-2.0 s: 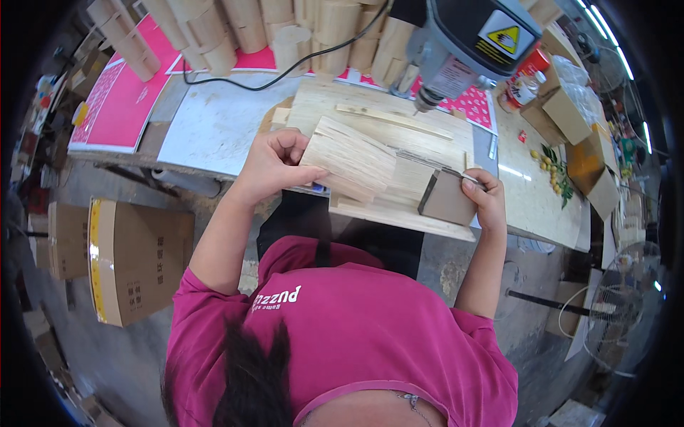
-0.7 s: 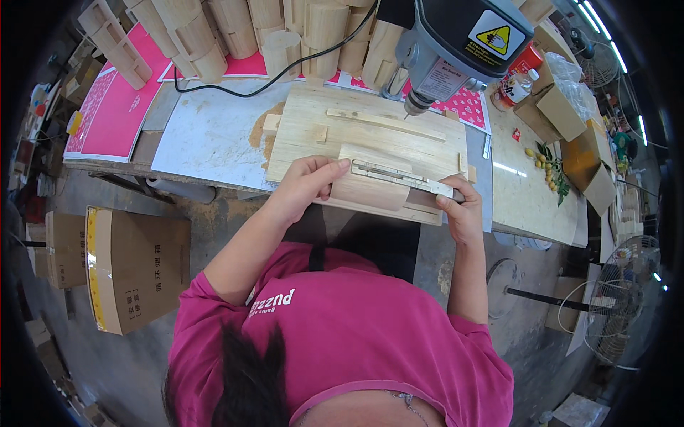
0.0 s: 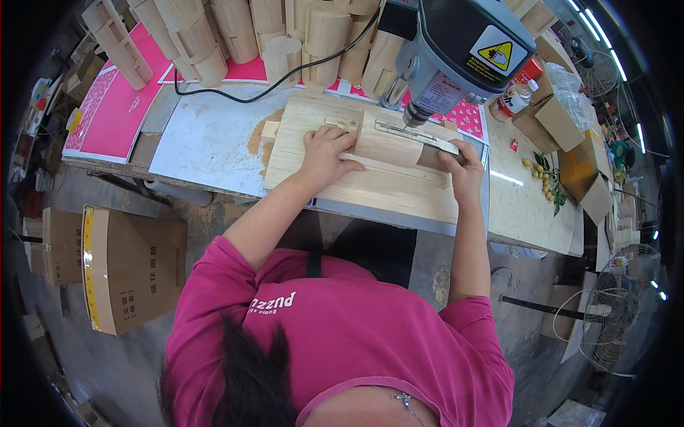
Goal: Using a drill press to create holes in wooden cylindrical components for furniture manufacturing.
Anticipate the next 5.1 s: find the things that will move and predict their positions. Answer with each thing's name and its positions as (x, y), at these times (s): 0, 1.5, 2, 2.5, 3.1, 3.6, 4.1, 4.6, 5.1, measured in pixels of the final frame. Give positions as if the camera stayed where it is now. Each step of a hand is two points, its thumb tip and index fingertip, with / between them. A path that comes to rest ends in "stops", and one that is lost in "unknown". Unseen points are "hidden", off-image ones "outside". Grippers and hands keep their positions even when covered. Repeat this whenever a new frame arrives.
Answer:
grooved wooden cylinder: (390, 139) (379, 137) (402, 140) (403, 142) (401, 140) (402, 145) (267, 145) (183, 153) (170, 139)
wooden jig with metal guide: (419, 155) (413, 156) (432, 160) (431, 161) (430, 159) (433, 162) (408, 197) (395, 190) (400, 193)
drill press feed lever with red knob: hidden (471, 131) (522, 53) (485, 123) (517, 90) hidden hidden hidden hidden
left hand: (358, 168)/(357, 134) (346, 167)/(347, 136) (370, 170)/(371, 139) (369, 172)/(370, 141) (369, 171)/(368, 142) (378, 169)/(369, 142) (249, 161)/(246, 137) (199, 163)/(178, 143) (189, 152)/(164, 146)
right hand: (440, 155)/(447, 145) (461, 150)/(459, 140) (520, 32)/(514, 41) (487, 144)/(481, 139) (523, 82)/(516, 81) (467, 129)/(472, 113) (453, 198)/(454, 184) (437, 203)/(443, 186) (431, 207)/(441, 187)

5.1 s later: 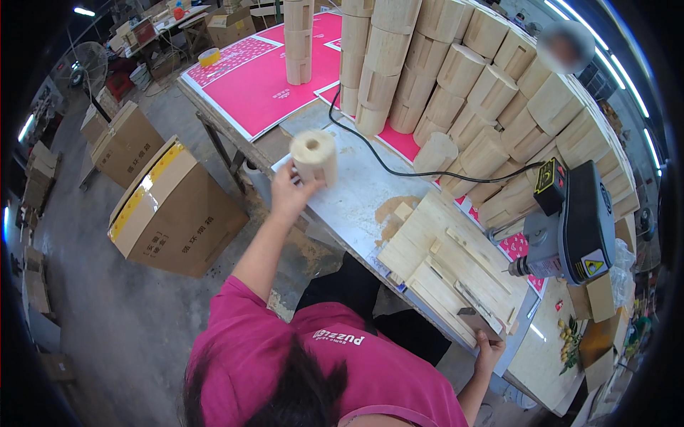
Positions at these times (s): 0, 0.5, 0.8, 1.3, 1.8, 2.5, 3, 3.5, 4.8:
grooved wooden cylinder: (314, 158) (272, 78) (272, 76) (283, 77) stops
grooved wooden cylinder: (435, 156) (435, 156) (435, 156) (435, 156) (430, 140) (422, 273) (436, 287) (451, 294) (474, 263)
wooden jig with metal guide: (463, 310) (459, 323) (456, 331) (456, 321) (458, 312) (460, 307) (461, 308) (463, 311) (489, 288)
left hand: (322, 180)/(299, 156) (280, 87)/(265, 82) (279, 86)/(261, 82) (419, 152)/(409, 129) (429, 148)/(413, 120) (441, 271)/(445, 256) (467, 262)/(461, 259) (427, 263)/(426, 260) (440, 274)/(453, 254)
right hand: (480, 331)/(494, 319) (470, 339)/(482, 336) (470, 344)/(481, 339) (468, 338)/(480, 333) (471, 334)/(485, 326) (482, 318)/(496, 308) (481, 319)/(494, 309) (478, 322)/(493, 313) (574, 286)/(586, 274)

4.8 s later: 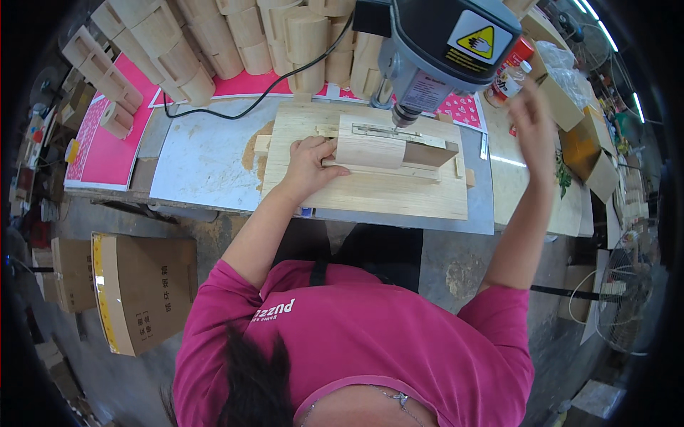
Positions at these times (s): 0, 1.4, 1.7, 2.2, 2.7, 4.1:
grooved wooden cylinder: (371, 142) (369, 140) (395, 142) (394, 144) (393, 143) (265, 183)
wooden jig with metal guide: (408, 156) (407, 154) (430, 158) (429, 158) (427, 157) (404, 219)
drill press feed lever with red knob: hidden (464, 120) (510, 32) (486, 103) (461, 123) hidden
left hand: (344, 175)/(343, 147) (345, 173)/(344, 146) (366, 174)/(364, 146) (368, 175)/(363, 146) (368, 174)/(361, 152) (237, 168)/(243, 180)
right hand: (504, 100)/(512, 81) (454, 142)/(451, 125) (508, 21)/(506, 32) (507, 105)/(499, 109) (451, 145)/(447, 135) (448, 214)/(450, 205)

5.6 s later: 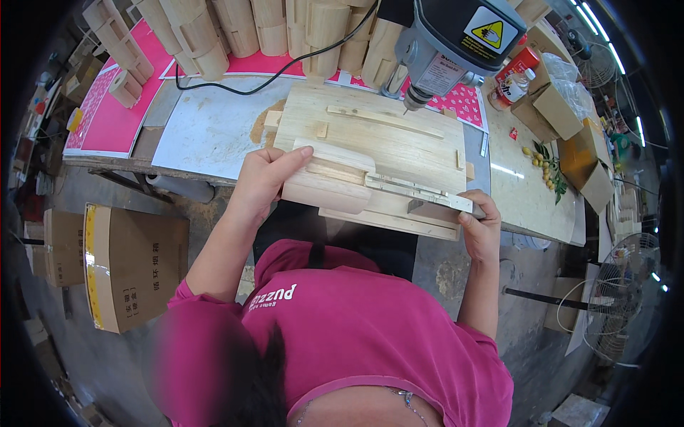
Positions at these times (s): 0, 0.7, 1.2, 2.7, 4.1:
grooved wooden cylinder: (329, 177) (382, 162) (392, 128) (379, 128) (401, 132)
wooden jig with metal guide: (408, 207) (417, 180) (423, 144) (413, 144) (432, 147)
left hand: (304, 146)/(303, 170) (351, 194)/(346, 157) (356, 156)/(357, 127) (346, 155)/(347, 128) (368, 157)/(369, 134)
right hand: (456, 215)/(461, 202) (436, 184)/(446, 171) (438, 148)/(449, 128) (461, 133)/(474, 112) (464, 134)/(459, 124)

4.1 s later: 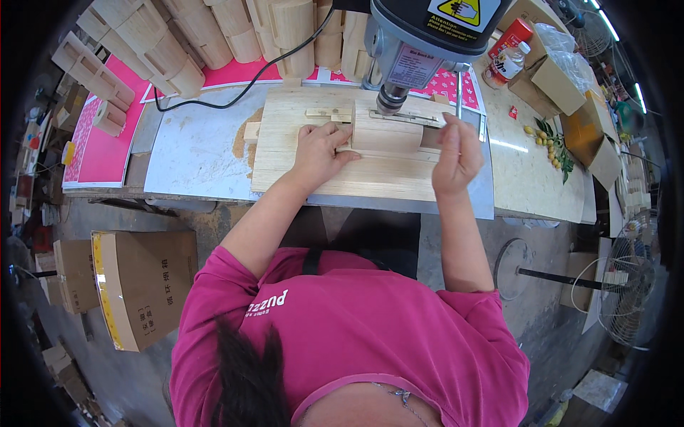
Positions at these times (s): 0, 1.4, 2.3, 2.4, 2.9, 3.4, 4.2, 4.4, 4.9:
grooved wooden cylinder: (387, 126) (298, 170) (303, 187) (331, 187) (384, 151) (362, 122) (361, 123) (359, 121) (365, 127)
wooden jig with metal guide: (422, 139) (411, 202) (386, 200) (384, 202) (419, 171) (399, 134) (400, 135) (398, 133) (403, 139)
drill press feed lever with red knob: (460, 101) hidden hidden hidden hidden hidden (489, 77) (466, 87) (466, 105)
left hand: (355, 157)/(352, 132) (272, 175)/(270, 166) (267, 161)/(279, 179) (286, 160)/(299, 178) (355, 187)/(349, 146) (336, 158)/(330, 130) (335, 156)/(329, 133) (333, 157)/(329, 128) (339, 160)/(335, 129)
right hand: (453, 125)/(447, 114) (449, 177)/(446, 172) (442, 201)/(443, 186) (434, 197)/(435, 185) (443, 169)/(450, 156) (417, 134)/(426, 112) (502, 62)/(499, 65) (479, 114)/(470, 103) (467, 125)/(457, 116)

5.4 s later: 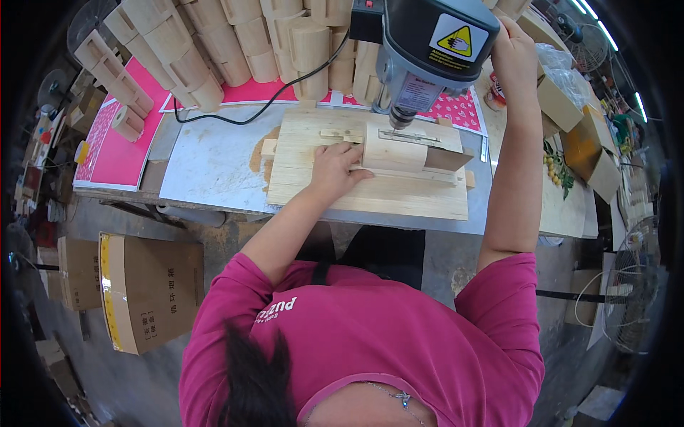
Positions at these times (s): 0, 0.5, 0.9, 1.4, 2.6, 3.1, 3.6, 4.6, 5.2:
grooved wooden cylinder: (395, 146) (395, 148) (395, 149) (394, 148) (289, 188) (272, 151) (166, 169) (114, 125) (111, 112)
wooden jig with metal guide: (429, 160) (428, 161) (425, 161) (426, 162) (403, 202) (405, 206) (397, 200) (414, 212) (409, 211)
drill press feed lever with red knob: (497, 32) (465, 124) (461, 127) (487, 57) hidden hidden hidden hidden hidden
left hand: (367, 178)/(364, 151) (368, 178)/(364, 151) (369, 178)/(364, 153) (372, 177)/(367, 152) (256, 162)/(268, 168) (229, 144)/(260, 137) (158, 168)/(152, 169) (122, 128)/(105, 135) (114, 111)/(102, 116)
right hand: (491, 22)/(484, 28) (461, 145)/(455, 139) (460, 143)/(456, 137) (488, 46)/(480, 39) (449, 207)/(451, 192) (460, 209)/(459, 195) (443, 206)/(446, 197) (456, 224)/(460, 210) (455, 230)/(459, 217)

